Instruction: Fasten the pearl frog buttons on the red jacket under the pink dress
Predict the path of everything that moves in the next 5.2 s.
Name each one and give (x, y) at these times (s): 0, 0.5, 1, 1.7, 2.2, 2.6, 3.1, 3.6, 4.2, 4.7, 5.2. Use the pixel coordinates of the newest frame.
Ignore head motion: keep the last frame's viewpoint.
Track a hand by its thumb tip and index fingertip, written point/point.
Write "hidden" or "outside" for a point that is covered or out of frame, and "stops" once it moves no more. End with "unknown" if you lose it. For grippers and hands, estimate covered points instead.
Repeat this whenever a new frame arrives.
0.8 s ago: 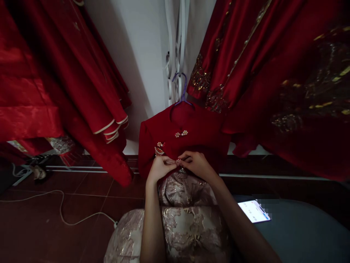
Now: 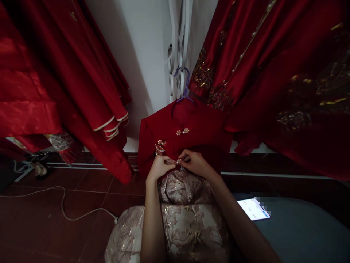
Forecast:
red jacket with pearl frog buttons: (183, 138) (183, 138) (183, 139) (181, 138) (183, 140) (185, 141) (184, 139) (189, 140) (197, 141) (203, 142) (200, 148)
left hand: (175, 166)/(177, 163) (177, 167)/(177, 166) (176, 166)/(175, 165) (167, 165)/(168, 163) (174, 167)/(171, 164) (176, 166)/(175, 165) (173, 162)/(172, 162) (163, 145)/(165, 143) (181, 137)/(180, 136) (186, 133)/(185, 132) (173, 127)/(173, 119)
right hand: (181, 162)/(179, 160) (180, 165)/(180, 161) (179, 166)/(178, 161) (186, 155)/(184, 153) (190, 150)/(188, 148) (182, 158)/(181, 157) (178, 163)/(178, 161) (188, 169)/(185, 165) (195, 180)/(191, 176) (195, 172)/(193, 171) (180, 116)/(192, 112)

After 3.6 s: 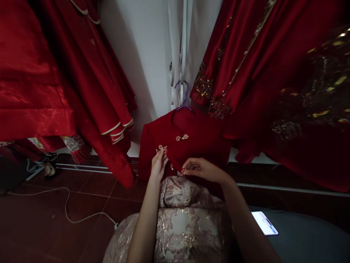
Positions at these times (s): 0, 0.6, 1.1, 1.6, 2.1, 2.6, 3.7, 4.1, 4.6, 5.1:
red jacket with pearl frog buttons: (183, 145) (189, 146) (194, 147) (192, 152) (186, 125) (151, 172) (155, 163) stops
pink brocade dress: (182, 217) (182, 217) (182, 217) (182, 217) (182, 217) (190, 199) stops
left hand: (164, 150)/(166, 148) (181, 143)/(180, 142) (185, 139)/(185, 138) (174, 133)/(173, 126) (147, 126)/(148, 124) (148, 168)/(149, 165) (161, 146)/(166, 141) (186, 148)/(191, 147) (186, 151)/(191, 150) (197, 153)/(204, 148)
right hand: (186, 174)/(184, 171) (193, 185)/(189, 181) (193, 177)/(191, 176) (180, 123)/(192, 120) (202, 126)/(215, 127) (224, 123)/(220, 125) (233, 150)/(231, 150) (226, 146)/(221, 145) (257, 137)/(253, 136) (224, 121)/(222, 118)

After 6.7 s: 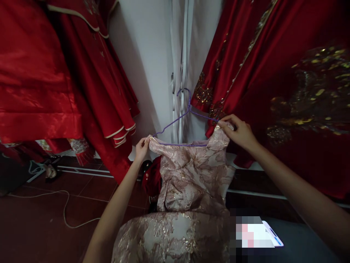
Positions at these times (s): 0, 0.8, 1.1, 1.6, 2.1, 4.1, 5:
red jacket with pearl frog buttons: (153, 179) (153, 178) (144, 164) (159, 157) (157, 153) (193, 135) (179, 139)
left hand: (150, 140)/(151, 139) (152, 173)/(150, 172) (143, 140)/(143, 142) (178, 114)/(177, 117) (175, 118)/(172, 123) (175, 124)/(174, 127) (182, 149)/(183, 145)
right hand: (219, 125)/(220, 123) (217, 127)/(218, 126) (219, 126)/(218, 126) (220, 128)/(219, 128) (197, 130)/(206, 134) (220, 132)/(215, 132) (190, 152)/(189, 143)

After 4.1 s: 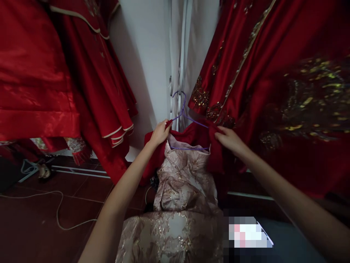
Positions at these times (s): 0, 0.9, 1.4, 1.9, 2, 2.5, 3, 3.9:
red jacket with pearl frog buttons: (189, 137) (174, 140) (177, 140) (180, 140) (179, 140) (179, 141) (178, 142) (180, 145)
left hand: (172, 125)/(170, 128) (178, 150)/(179, 146) (172, 149)/(174, 144) (178, 151)/(177, 145) (177, 150)/(175, 146) (178, 152)/(178, 149) (180, 153)/(181, 150) (182, 163)/(181, 153)
right hand: (214, 134)/(209, 134) (185, 153)/(185, 144) (193, 157)/(192, 153) (187, 151)/(195, 144) (187, 153)/(194, 145) (184, 150)/(182, 146) (184, 151)/(182, 144) (185, 156)/(191, 149)

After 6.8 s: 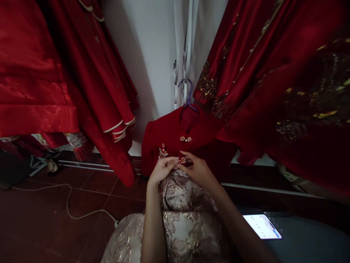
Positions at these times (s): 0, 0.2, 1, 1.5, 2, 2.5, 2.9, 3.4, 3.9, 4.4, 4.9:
left hand: (179, 162)/(181, 159) (177, 159)/(179, 157) (169, 153)/(164, 148) (167, 153)/(164, 147) (167, 153)/(164, 149) (166, 153)/(165, 150) (162, 158)/(166, 155) (176, 165)/(175, 158) (186, 165)/(185, 158) (179, 160)/(175, 158) (170, 155)/(173, 158)
right hand: (179, 167)/(180, 151) (181, 162)/(179, 153) (177, 161)/(178, 154) (171, 149)/(174, 146) (170, 150)/(171, 147) (170, 149)/(170, 146) (189, 159)/(185, 159) (192, 172)/(189, 166) (193, 167)/(188, 165) (190, 166)/(188, 160) (180, 170)/(182, 168)

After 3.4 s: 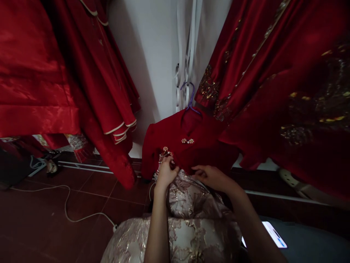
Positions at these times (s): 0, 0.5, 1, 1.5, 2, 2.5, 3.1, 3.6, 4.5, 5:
left hand: (177, 169)/(177, 162) (188, 170)/(187, 162) (180, 164)/(177, 161) (172, 159)/(174, 161) (169, 169)/(168, 159) (174, 167)/(173, 162) (175, 169)/(178, 166) (174, 169)/(176, 167) (175, 170)/(177, 167) (166, 166)/(169, 164)
right hand: (194, 177)/(190, 170) (195, 171)/(190, 169) (191, 170)/(190, 164) (181, 174)/(184, 172) (188, 164)/(190, 162) (186, 163)/(187, 161) (185, 166)/(178, 163) (182, 169)/(177, 163) (180, 168)/(175, 163) (188, 167)/(185, 164)

